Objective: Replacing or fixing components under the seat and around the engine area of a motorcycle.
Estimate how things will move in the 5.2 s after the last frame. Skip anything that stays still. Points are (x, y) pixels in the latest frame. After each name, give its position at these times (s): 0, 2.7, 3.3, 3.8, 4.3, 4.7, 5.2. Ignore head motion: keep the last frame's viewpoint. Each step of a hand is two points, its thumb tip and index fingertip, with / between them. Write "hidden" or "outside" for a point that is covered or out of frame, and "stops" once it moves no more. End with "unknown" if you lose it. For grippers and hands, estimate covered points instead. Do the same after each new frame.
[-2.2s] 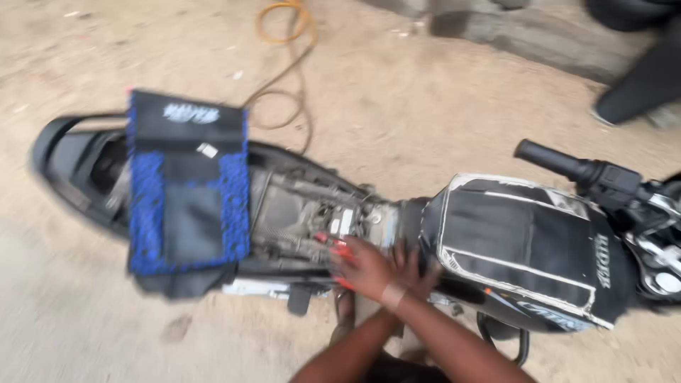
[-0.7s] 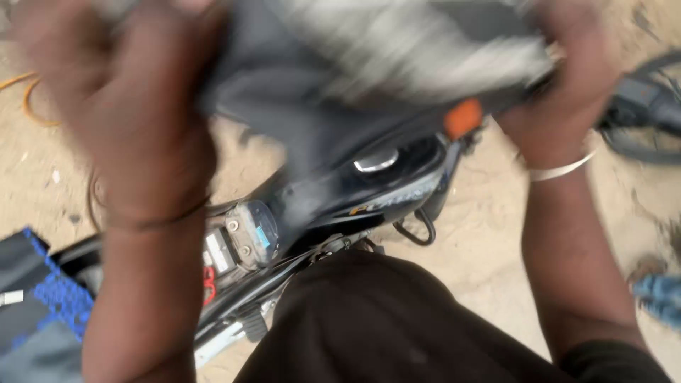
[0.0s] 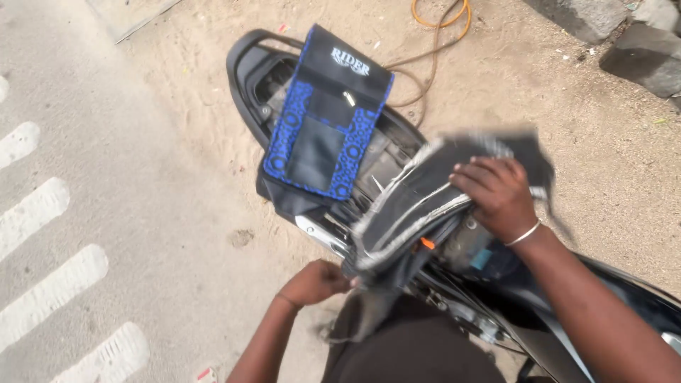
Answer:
worn black tank cover with white trim: (442, 207) (547, 228) (531, 153) (353, 66) (353, 66) hidden hidden
blue and black tank cover with straps: (330, 119) hidden hidden (340, 5) outside (326, 74) (393, 126)
right hand: (471, 190)/(451, 179) (524, 282)/(537, 296) (494, 197)/(539, 201) (335, 16)/(356, 20) outside (305, 65)/(303, 81) (352, 109)/(355, 140)

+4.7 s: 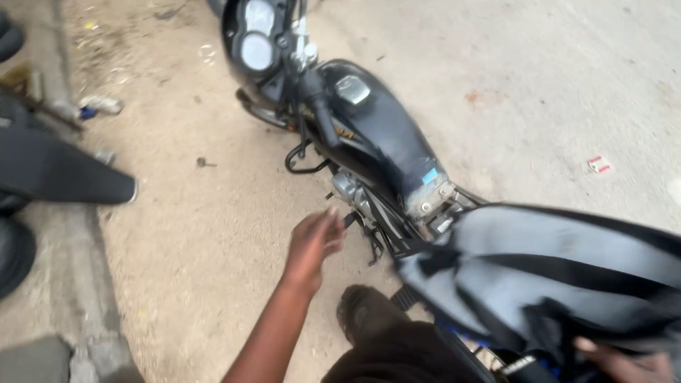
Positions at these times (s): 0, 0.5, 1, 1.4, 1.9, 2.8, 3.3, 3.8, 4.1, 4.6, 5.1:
blue and black tank cover with straps: (553, 287) (507, 179) (336, 85) (303, 102) (301, 74) (301, 58) (292, 54) (287, 38) (271, 31) (413, 93) (316, 84)
motorcycle handlebar with gauges: (303, 51) (267, 13) outside outside (264, 40) stops
left hand: (333, 211)/(339, 222) (314, 136)/(307, 138) (145, 54)/(152, 65) (94, 38)/(142, 70) (172, 111)/(186, 118) (293, 78)/(292, 77) (265, 68)/(272, 71) outside outside (244, 51)/(249, 50) (279, 67)/(284, 70)
right hand: (573, 341)/(580, 315) (535, 212)/(527, 196) (365, 116)/(370, 109) (330, 122)/(341, 121) (345, 97)/(360, 76) (302, 79)/(303, 74) (319, 43)/(322, 48) (436, 114)/(463, 97) (315, 65)/(340, 54) (441, 86)/(457, 98) (319, 125)/(307, 111)

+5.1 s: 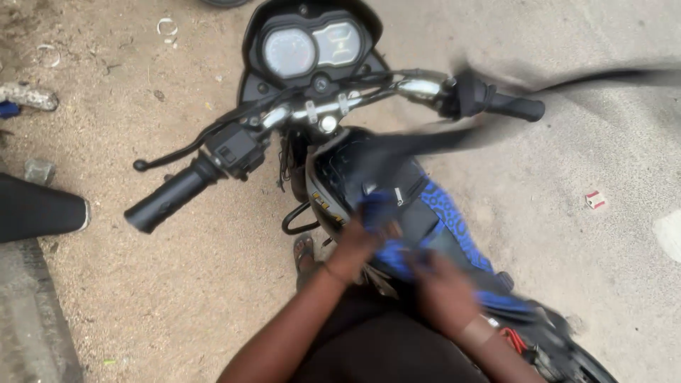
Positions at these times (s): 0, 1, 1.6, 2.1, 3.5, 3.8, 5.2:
blue and black tank cover with straps: (431, 234) (393, 225) (394, 220) (393, 226) (404, 187) (400, 193) (410, 156)
left hand: (391, 221)/(384, 201) (292, 158)/(292, 162) (309, 150)/(306, 149) (307, 142)/(297, 141) (306, 125)/(311, 122) (317, 129)/(320, 121) (305, 183)/(296, 161)
right hand: (427, 282)/(407, 253) (394, 108)/(399, 103) (354, 106)/(360, 109) (363, 102)/(363, 101) (365, 198)/(381, 169) (355, 193)/(377, 164) (305, 266)/(310, 261)

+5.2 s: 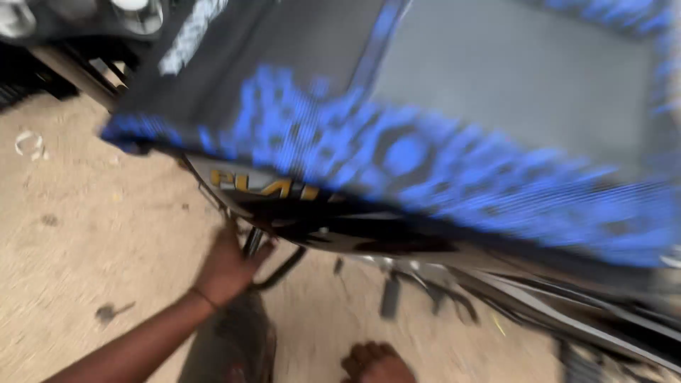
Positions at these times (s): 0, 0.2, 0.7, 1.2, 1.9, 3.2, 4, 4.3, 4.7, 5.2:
blue and black tank cover with straps: (415, 117) hidden hidden hidden hidden (337, 142) (364, 161) (332, 173) (336, 126) (425, 110)
left hand: (269, 244)/(238, 214) (308, 254)/(295, 221) (460, 298)/(451, 277) (392, 163)/(398, 141) (407, 53)/(429, 53) (368, 139)/(383, 130) (399, 182)/(398, 152) (376, 171)/(399, 158) (371, 136)/(382, 143) (408, 106)/(431, 101)
right hand: outside/(342, 380) outside/(376, 379) (409, 377)/(434, 327) (377, 312)/(382, 310) (370, 304)/(377, 301) (359, 359)/(373, 364) outside outside outside/(362, 347) (364, 367)/(369, 342)

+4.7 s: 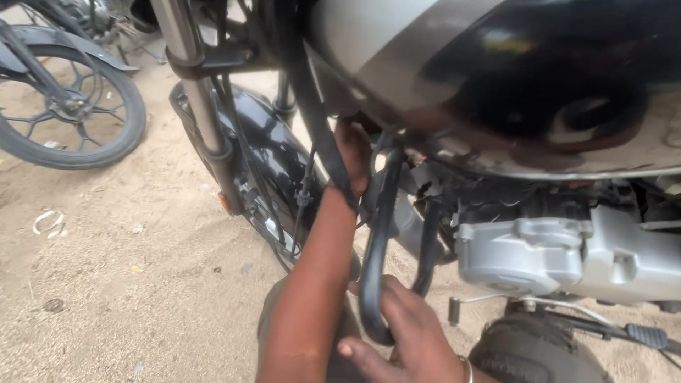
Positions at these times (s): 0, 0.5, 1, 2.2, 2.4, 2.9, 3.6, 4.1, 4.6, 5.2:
blue and black tank cover with straps: (314, 117) (392, 91) (415, 87) (386, 84) (388, 92) (390, 77) (399, 104) (390, 104) (385, 111) (382, 115)
left hand: (348, 121)/(360, 126) (376, 89)/(396, 82) (398, 97)/(410, 95) (375, 140)/(397, 129) (372, 107)/(396, 93) (365, 98)/(388, 77) (383, 127)/(404, 107) (396, 134)/(411, 120) (393, 141)/(395, 112) (388, 133)/(403, 127)
right hand: (348, 342)/(360, 282) (369, 310)/(374, 293) (365, 282)/(369, 267) (301, 111)/(349, 92) (306, 106)/(358, 94) (315, 95)/(349, 97) (329, 135)/(374, 101) (338, 132)/(380, 108) (353, 136)/(383, 116) (338, 145)/(379, 124)

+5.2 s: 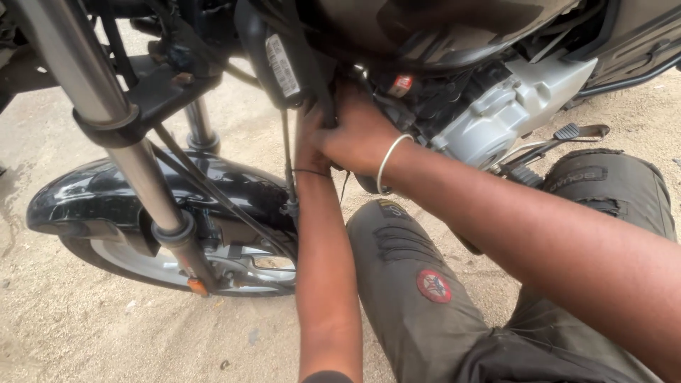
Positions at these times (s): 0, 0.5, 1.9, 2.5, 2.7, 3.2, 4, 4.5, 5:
blue and black tank cover with straps: (319, 80) (316, 72) (343, 116) (310, 128) (275, 96) (314, 92) (311, 70) (295, 68) (300, 73)
left hand: (328, 99)/(334, 86) (325, 103)/(324, 81) (317, 118)/(351, 133) (339, 132)/(338, 131) (343, 133)/(341, 132) (341, 142)/(338, 139) (322, 206)/(320, 198) (324, 207)/(321, 196) (333, 135)/(330, 123)
right hand: (312, 131)/(331, 87) (319, 133)/(330, 83) (362, 188)/(350, 160) (400, 211)/(389, 190) (350, 160)/(379, 94) (333, 129)/(382, 76) (321, 86)/(350, 64) (319, 94)/(362, 65) (328, 136)/(368, 69)

